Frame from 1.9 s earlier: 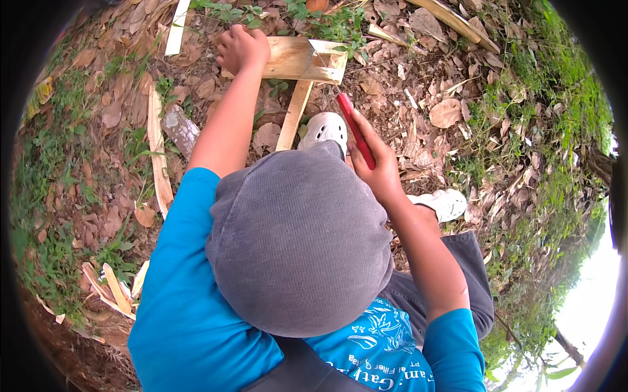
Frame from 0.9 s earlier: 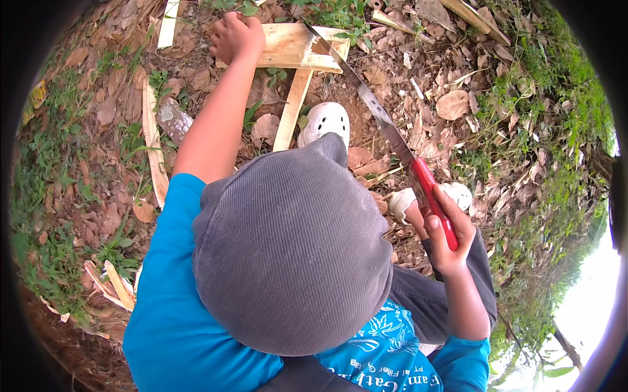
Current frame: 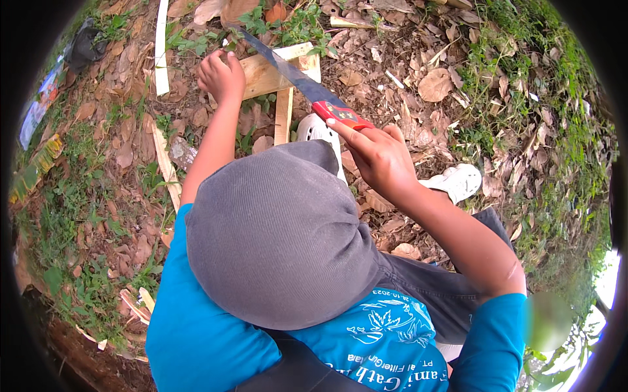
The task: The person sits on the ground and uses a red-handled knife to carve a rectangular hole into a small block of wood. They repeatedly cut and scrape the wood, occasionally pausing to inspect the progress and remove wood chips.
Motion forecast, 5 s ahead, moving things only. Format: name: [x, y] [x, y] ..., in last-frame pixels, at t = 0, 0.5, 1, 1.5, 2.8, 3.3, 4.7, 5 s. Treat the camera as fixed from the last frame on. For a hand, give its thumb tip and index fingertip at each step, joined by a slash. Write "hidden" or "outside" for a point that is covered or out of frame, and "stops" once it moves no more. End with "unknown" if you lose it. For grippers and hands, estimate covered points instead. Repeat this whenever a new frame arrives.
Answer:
pale wood block with rectangular hole: [267, 73] [274, 76] [270, 76] [261, 72] [324, 93] stops
red-handled hand saw: [309, 88] [529, 95] [523, 206] [504, 191] stops
blue-handled metal chisel: hidden hidden hidden [424, 267] [517, 171] [418, 110] [404, 107] [404, 110]
left hand: [233, 53]/[221, 51] [302, 76]/[300, 45] [278, 61]/[277, 50] [265, 55]/[263, 46] [310, 115]/[327, 84] [309, 115]/[335, 77] stops
right hand: [351, 148]/[333, 122] [560, 179]/[566, 145] [502, 222]/[511, 219] [456, 252]/[456, 252] [517, 197]/[519, 189] [442, 127]/[425, 110] [428, 116]/[436, 121] [426, 119]/[428, 119]

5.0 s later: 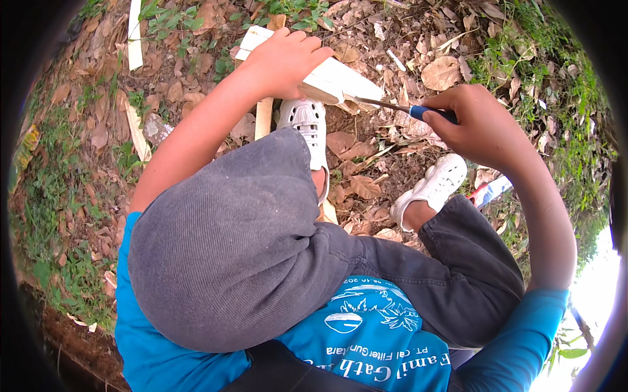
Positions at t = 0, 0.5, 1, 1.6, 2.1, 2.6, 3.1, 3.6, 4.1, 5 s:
blue-handled metal chisel: [408, 110] [401, 100] [409, 102] [399, 102] [409, 109] [401, 116] [407, 117] [419, 122] [444, 102] [412, 92]
left hand: [296, 92]/[329, 51] [298, 90]/[330, 51] [297, 89]/[330, 51] [294, 90]/[327, 51] [296, 88]/[329, 50] [297, 85]/[331, 48] [297, 85]/[332, 49] [314, 84]/[330, 48] [316, 82]/[323, 48] [285, 88]/[308, 37]
right hand: [430, 117]/[431, 115] [416, 102]/[427, 101] [414, 93]/[437, 112] [401, 98]/[413, 96] [412, 107]/[423, 118] [413, 125]/[413, 117] [411, 125]/[413, 130] [427, 133]/[426, 119] [441, 104]/[439, 98] [418, 97]/[417, 99]

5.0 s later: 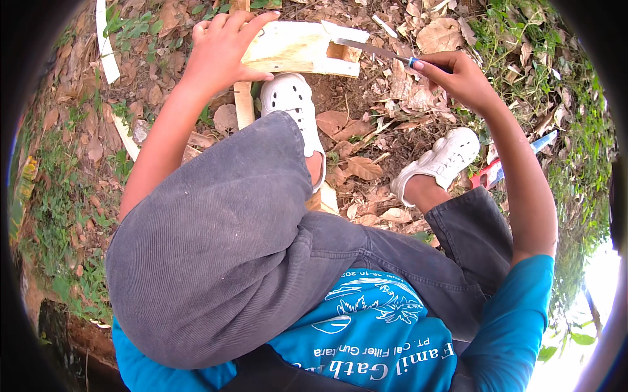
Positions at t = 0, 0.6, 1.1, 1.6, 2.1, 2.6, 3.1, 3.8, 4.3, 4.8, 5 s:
pale wood block with rectangular hole: [286, 48] [287, 46] [287, 46] [288, 46] [290, 37] [290, 36] [293, 35] [294, 37] [292, 38] [300, 37] [296, 34]
blue-handled metal chisel: [404, 60] [390, 78] [393, 73] [386, 78] [392, 51] [386, 65] [391, 62] [388, 34] [362, 23] [338, 21] [330, 21]
left hand: [263, 72]/[276, 14] [261, 70]/[272, 16] [263, 72]/[271, 17] [268, 66]/[271, 14] [275, 65]/[270, 11] [273, 65]/[269, 11] [276, 64]/[270, 11] [279, 62]/[277, 8] stops
right hand: [414, 65]/[415, 67] [398, 84]/[387, 91] [398, 82]/[399, 76] [391, 79]/[376, 91] [398, 59]/[404, 56] [391, 62]/[378, 75] [396, 68]/[392, 72] [425, 48]/[402, 27] [393, 25]/[382, 27] [319, 23]/[310, 14] outside

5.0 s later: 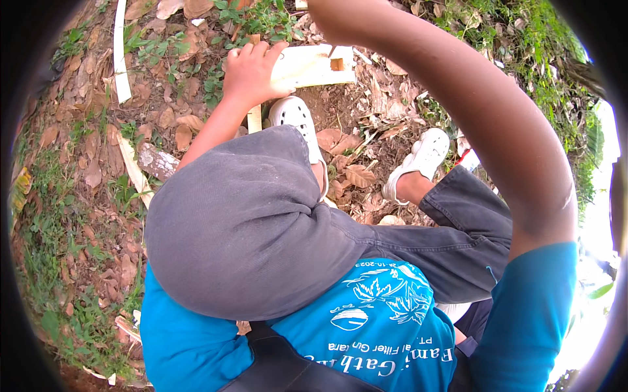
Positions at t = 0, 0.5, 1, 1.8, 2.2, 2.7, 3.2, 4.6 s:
blue-handled metal chisel: [332, 51] [366, 54] [375, 31] [348, 5] [350, 10] [346, 6] [336, 5] [338, 17]
right hand: [334, 30]/[331, 24] [375, 53]/[376, 49] outside/[368, 16] outside outside outside outside outside

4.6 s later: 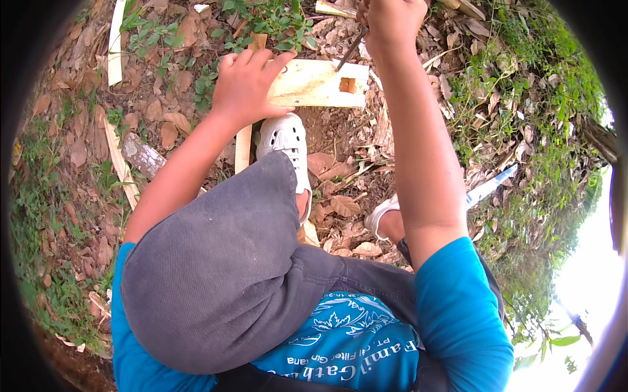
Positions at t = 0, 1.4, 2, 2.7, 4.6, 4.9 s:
blue-handled metal chisel: [361, 35] [365, 45] [376, 6] [360, 30] [455, 135] [515, 164]
left hand: [283, 106]/[293, 53] [284, 108]/[289, 54] [280, 104]/[291, 53] [282, 105]/[296, 50] [280, 105]/[285, 51] [274, 72]/[266, 42]
right hand: outside [366, 1]/[373, 14] outside outside [462, 146]/[456, 142] [530, 177]/[523, 171]

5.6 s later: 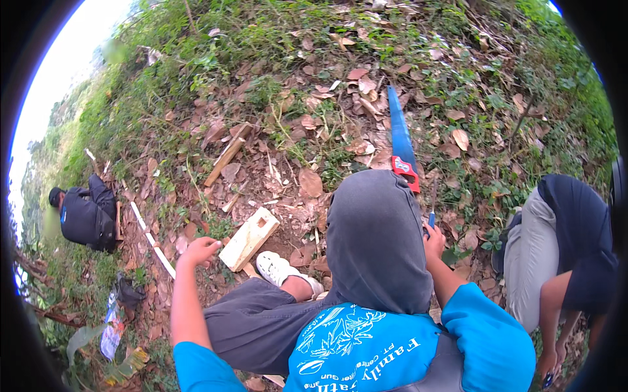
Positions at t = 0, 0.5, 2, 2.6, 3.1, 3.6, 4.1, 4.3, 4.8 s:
pale wood block with rectangular hole: [248, 239] [248, 239] [285, 224] stops
red-handled hand saw: [401, 145] [402, 138] [487, 94] [273, 219] [274, 222] [275, 230] [276, 225] [272, 223] [267, 220]
left hand: [222, 241]/[218, 242] [272, 235]/[277, 245] [289, 216]/[301, 212] [282, 216]/[295, 226] [294, 233]/[268, 210] [292, 232]/[264, 214] [269, 215]/[260, 226] [267, 213]/[258, 224] [269, 215]/[263, 218]
right hand: [428, 234]/[429, 222] [397, 190]/[398, 182] [533, 161]/[522, 157] [311, 226]/[317, 232] [315, 231]/[323, 240] [309, 235]/[318, 241] [305, 234]/[322, 242] [301, 232]/[319, 240] [293, 231]/[307, 239]

